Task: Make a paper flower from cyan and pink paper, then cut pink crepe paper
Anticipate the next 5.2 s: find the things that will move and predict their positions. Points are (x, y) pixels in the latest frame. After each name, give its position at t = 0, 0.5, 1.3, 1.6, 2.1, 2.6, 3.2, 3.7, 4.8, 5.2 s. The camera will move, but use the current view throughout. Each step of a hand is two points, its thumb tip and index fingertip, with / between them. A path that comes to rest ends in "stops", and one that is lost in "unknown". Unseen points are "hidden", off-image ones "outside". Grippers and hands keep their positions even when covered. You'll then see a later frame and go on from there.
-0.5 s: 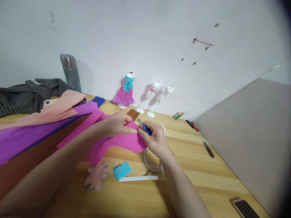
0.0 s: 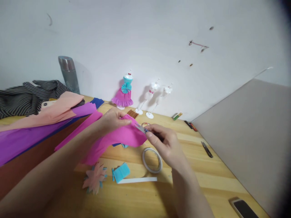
blue-handled thread snips: (144, 130) (146, 127) (141, 125) stops
right hand: (146, 132)/(143, 136) (145, 129)/(143, 135) (142, 126)/(138, 132) (140, 127)/(136, 130) (140, 127)/(133, 126) (140, 127)/(133, 127) (140, 127)/(133, 126) (141, 127)/(134, 126) (141, 128)/(136, 129) (140, 128)/(133, 130)

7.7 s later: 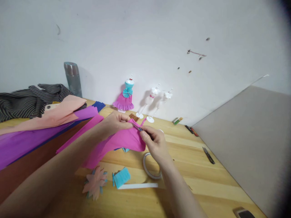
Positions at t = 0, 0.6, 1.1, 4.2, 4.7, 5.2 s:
pink crepe paper sheet: (116, 141) (116, 142) (116, 142) (66, 121) (65, 128) (65, 128)
blue-handled thread snips: (140, 129) (140, 129) (139, 129) (134, 137) (142, 136) (149, 130)
narrow pink crepe paper strip: hidden hidden hidden (124, 135) (130, 138) (136, 141)
left hand: (133, 125)/(134, 129) (134, 126)/(126, 130) (134, 129)/(136, 131) (54, 94)/(50, 95) (25, 90)/(22, 82) (134, 135)/(132, 137)
right hand: (140, 131)/(134, 130) (141, 130)/(134, 131) (139, 131)/(133, 130) (132, 140)/(133, 143) (133, 137)/(137, 144) (139, 134)/(140, 136)

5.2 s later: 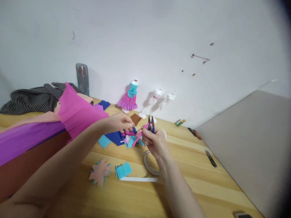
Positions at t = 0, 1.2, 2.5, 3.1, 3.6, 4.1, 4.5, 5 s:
blue-handled thread snips: (151, 126) (152, 135) (148, 131) (148, 132) (152, 130) (148, 131) stops
narrow pink crepe paper strip: (139, 136) (137, 138) (130, 121) stops
left hand: (137, 130)/(135, 132) (140, 134)/(133, 145) (137, 123)/(131, 134) (139, 129)/(136, 128) (135, 123)/(134, 128) (134, 125)/(136, 128) (136, 125)/(135, 128) (136, 126)/(136, 128)
right hand: (142, 129)/(143, 131) (138, 136)/(139, 137) (138, 132)/(139, 138) (138, 132)/(140, 139) (143, 130)/(140, 134) (139, 130)/(137, 135) (139, 131)/(138, 134) (139, 132)/(140, 135)

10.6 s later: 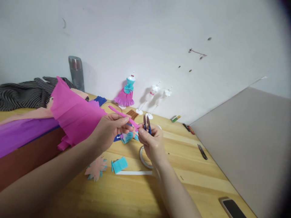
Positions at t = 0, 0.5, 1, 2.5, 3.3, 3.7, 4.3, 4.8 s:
blue-handled thread snips: (147, 125) (147, 126) (147, 129) (148, 127) (143, 125) (142, 125) stops
right hand: (138, 128)/(137, 130) (137, 128)/(138, 132) (136, 129)/(139, 133) (138, 128)/(139, 132) (146, 128)/(141, 132) (144, 128)/(141, 136) (143, 128)/(141, 135) (142, 128)/(140, 134)

